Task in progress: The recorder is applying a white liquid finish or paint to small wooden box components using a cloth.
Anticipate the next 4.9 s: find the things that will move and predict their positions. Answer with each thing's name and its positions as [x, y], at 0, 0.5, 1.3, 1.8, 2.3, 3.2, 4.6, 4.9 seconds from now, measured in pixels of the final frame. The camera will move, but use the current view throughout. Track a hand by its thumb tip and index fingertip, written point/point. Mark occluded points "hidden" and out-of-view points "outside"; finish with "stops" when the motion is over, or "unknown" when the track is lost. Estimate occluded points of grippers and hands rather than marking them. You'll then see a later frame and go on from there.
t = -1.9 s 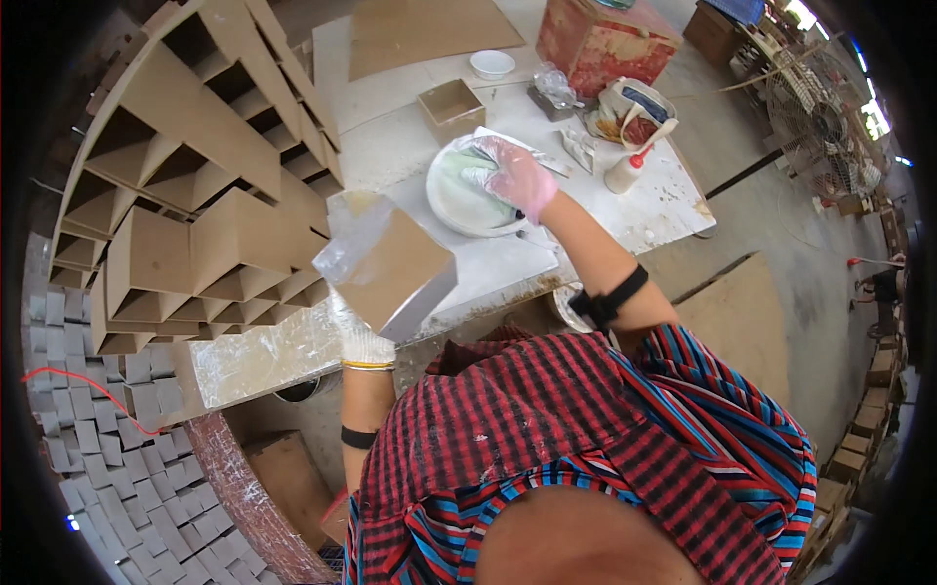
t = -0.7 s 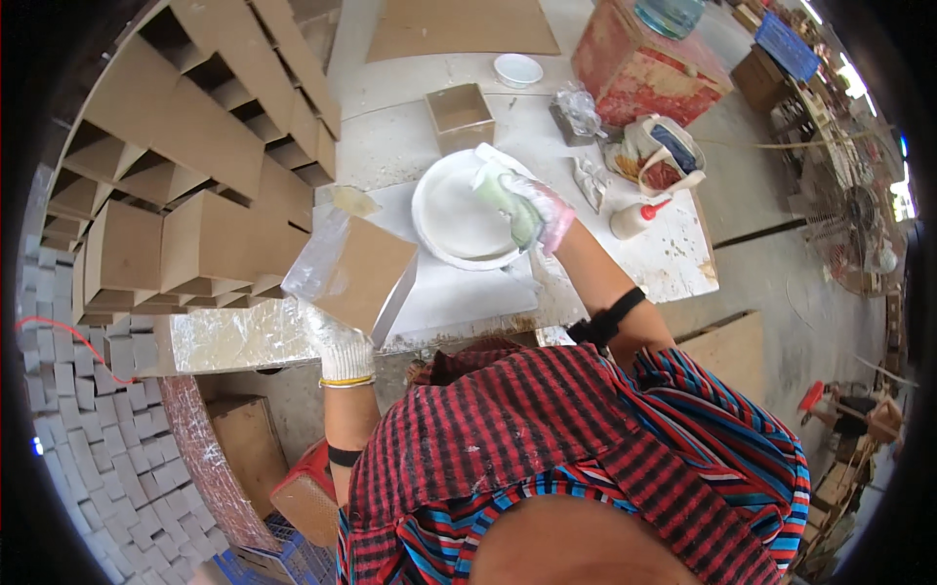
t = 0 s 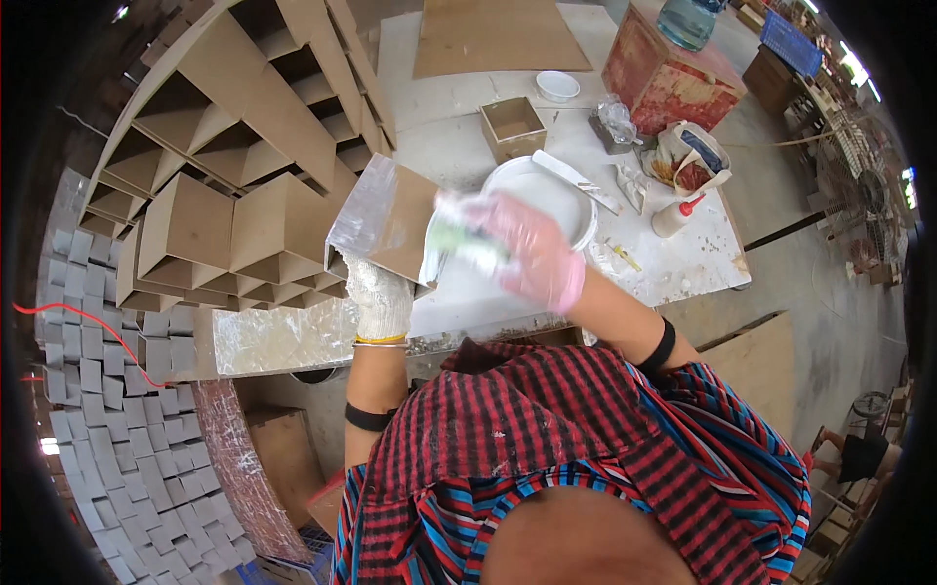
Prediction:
white-painted wooden box: [385, 222] [379, 217] [396, 226] [426, 262] [414, 270] [420, 259] [393, 233] [414, 255]
green cloth: [461, 237] [443, 226] [391, 279] [381, 239] [365, 273] [431, 135] [407, 274] [392, 291]
left hand: [341, 227]/[365, 201] [340, 224]/[369, 195] [362, 226]/[402, 207] [372, 223]/[402, 211] [375, 218]/[414, 211] [344, 227]/[398, 214] [336, 206]/[392, 194] [358, 211]/[406, 209]
right hand: [463, 247]/[446, 207] [445, 245]/[432, 198] [417, 273]/[371, 247] [413, 263]/[366, 253] [384, 256]/[334, 246] [419, 165]/[388, 125] [431, 308]/[380, 274] [414, 297]/[374, 275]

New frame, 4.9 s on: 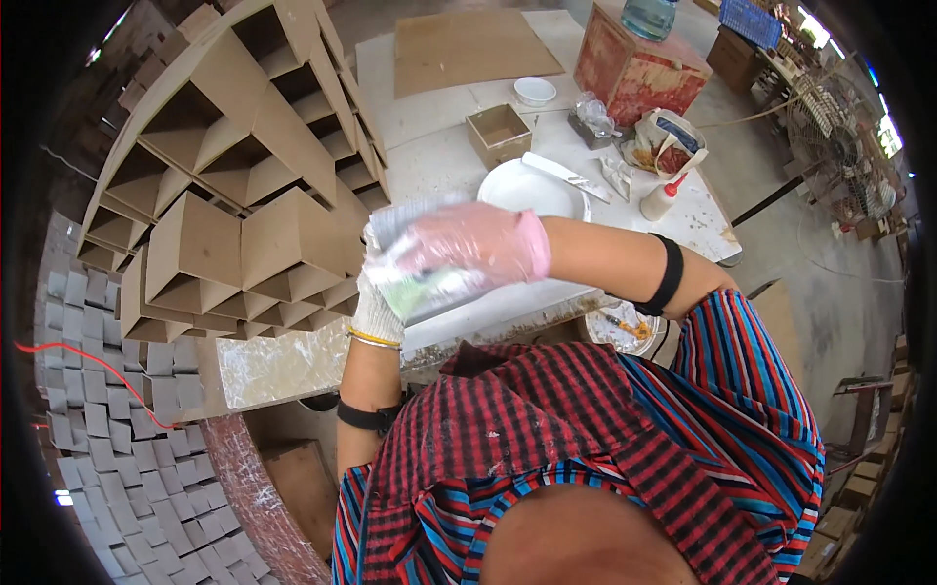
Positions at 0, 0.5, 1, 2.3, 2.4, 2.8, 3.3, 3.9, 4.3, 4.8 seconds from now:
white-painted wooden box: [425, 260] [441, 270] [437, 271] [355, 392] [352, 400] [274, 490] [278, 524] [269, 511] [221, 483] [184, 476]
green cloth: [414, 288] [399, 274] [388, 301] [418, 242] [373, 273] [291, 422] [211, 480] [185, 501] [172, 422] [214, 397]
left hand: [369, 221]/[411, 219] [382, 226]/[421, 223] [387, 237]/[425, 233] [383, 407]/[347, 383] [348, 405]/[327, 385] [270, 492]/[261, 467] [266, 522]/[258, 501] [283, 497]/[270, 479] [256, 491]/[242, 473] [221, 481]/[199, 463]
right hand: [436, 292]/[397, 274] [410, 277]/[378, 267] [413, 294]/[370, 290] [408, 224]/[383, 202] [363, 261]/[341, 235] [277, 414]/[264, 391] [220, 484]/[191, 472] [198, 503]/[174, 510] [175, 423]/[157, 412] [207, 394]/[200, 381]

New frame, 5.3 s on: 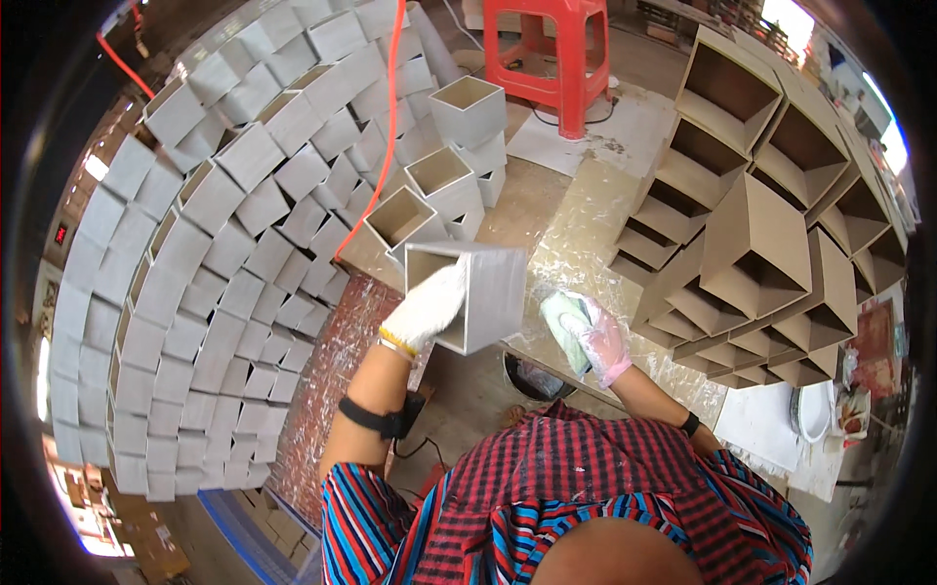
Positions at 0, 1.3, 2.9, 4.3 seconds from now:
white-painted wooden box: [466, 295] [425, 165] [692, 266] hidden
green cloth: [565, 328] [600, 347] [737, 444] [792, 466]
brown wooden box with recessed base: hidden hidden [801, 287] [746, 431]
left hand: [464, 279]/[472, 265] [436, 126]/[431, 128] [726, 277]/[725, 260] [719, 414]/[716, 412]
right hand: [564, 320]/[566, 297] [600, 342]/[608, 324] [735, 437]/[741, 419] [788, 461]/[789, 447]

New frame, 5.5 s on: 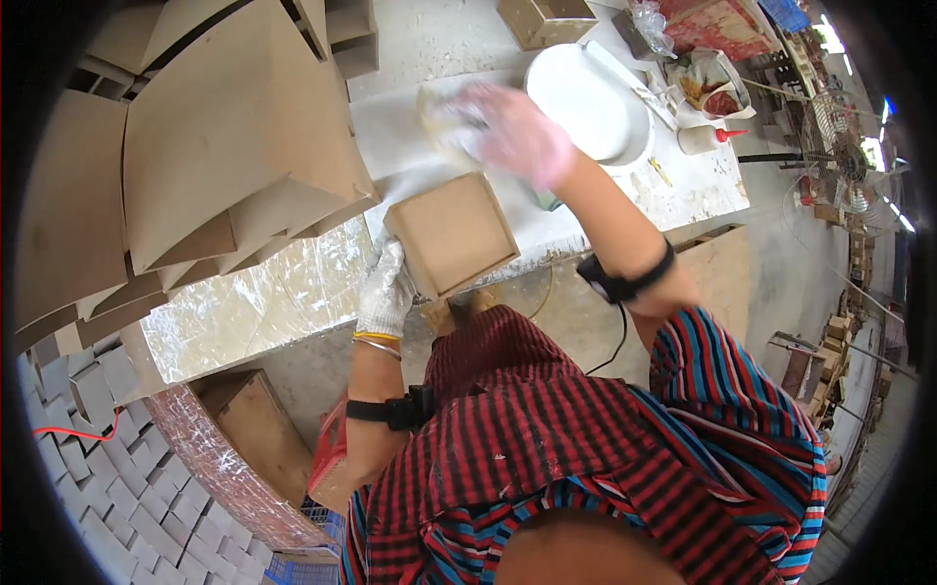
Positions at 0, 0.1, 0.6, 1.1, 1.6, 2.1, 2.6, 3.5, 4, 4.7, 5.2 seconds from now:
brown wooden box with recessed base: [451, 234] [447, 238] [445, 227] [445, 223] [450, 221] [452, 216] [455, 214] [457, 214] [453, 217] [437, 221] [392, 293]
small yellowish cloth: [444, 120] [472, 200] [415, 220] [428, 208] [451, 265] [499, 240] [505, 241] [477, 207] [448, 252] [674, 48] outside
left hand: [391, 244]/[396, 226] [397, 239]/[400, 221] [396, 232]/[401, 216] [403, 227]/[407, 208] [395, 222]/[405, 209] [396, 221]/[408, 208] [398, 221]/[407, 206] [398, 223]/[407, 208] [398, 222]/[405, 210] [384, 231]/[397, 214] [361, 277]/[368, 264]
right hand: [448, 147]/[437, 117] [469, 217]/[458, 174] [432, 234]/[411, 205] [428, 228]/[413, 196] [480, 258]/[443, 250] [529, 243]/[512, 229] [528, 221]/[506, 207] [491, 216]/[466, 184] [453, 248]/[439, 234] [662, 45]/[651, 26] outside

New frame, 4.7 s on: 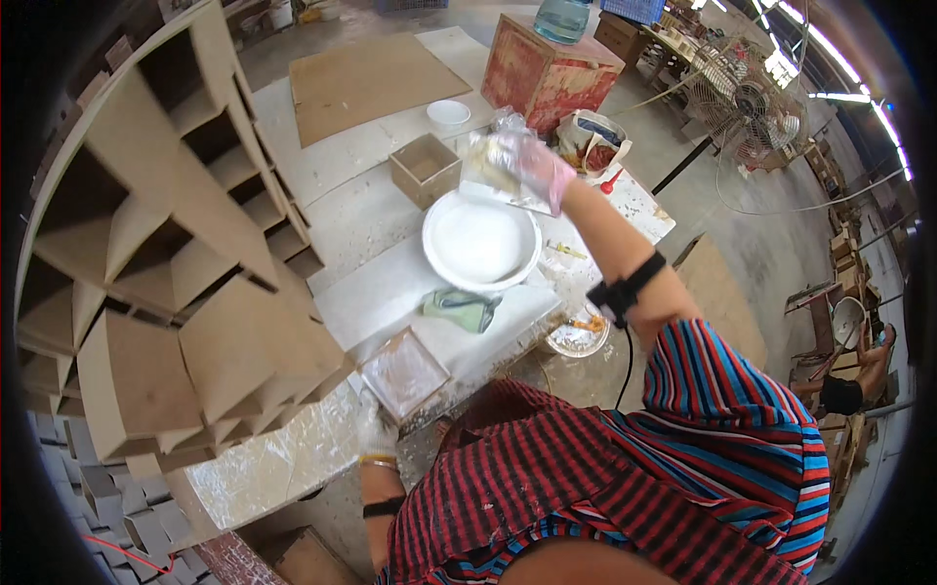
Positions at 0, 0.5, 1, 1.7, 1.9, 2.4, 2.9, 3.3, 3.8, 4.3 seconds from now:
brown wooden box with recessed base: [404, 373] [395, 438] [401, 449] [398, 403] [402, 385] [407, 365] [412, 361] stops
small yellowish cloth: [490, 164] [443, 111] [434, 121] [465, 110] [464, 182] [397, 356] [406, 361] [389, 354] [402, 386] [406, 311]
left hand: [367, 393]/[374, 378] [366, 432]/[370, 421] [371, 439]/[375, 430] [363, 417]/[365, 404] [367, 409]/[368, 397] [372, 385]/[375, 372] stops
right hand: [481, 169]/[471, 156] [453, 114]/[450, 110] [442, 119]/[442, 117] [480, 103]/[455, 88] [473, 167]/[443, 151] [412, 366]/[392, 347] [415, 374]/[393, 366] [405, 361]/[379, 360] [412, 383]/[381, 388] [406, 322]/[385, 319]

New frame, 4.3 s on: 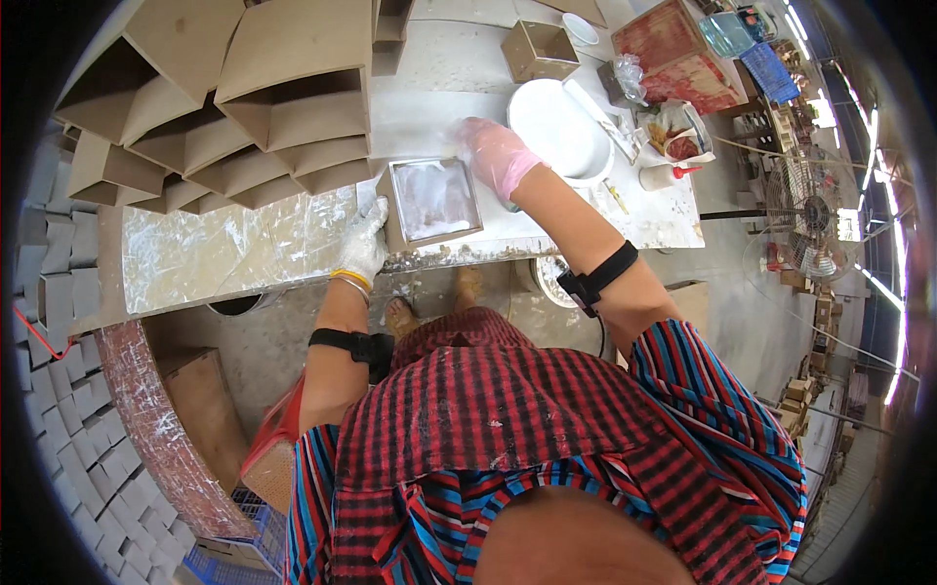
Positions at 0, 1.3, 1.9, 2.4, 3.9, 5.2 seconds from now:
small yellowish cloth: [466, 146] [477, 208] [471, 182] [449, 223] [475, 206] [438, 202]
right hand: [460, 156]/[440, 142] [482, 209]/[476, 194] [475, 201]/[461, 170] [473, 229]/[456, 206] [492, 216]/[475, 184] [454, 216]/[435, 188]

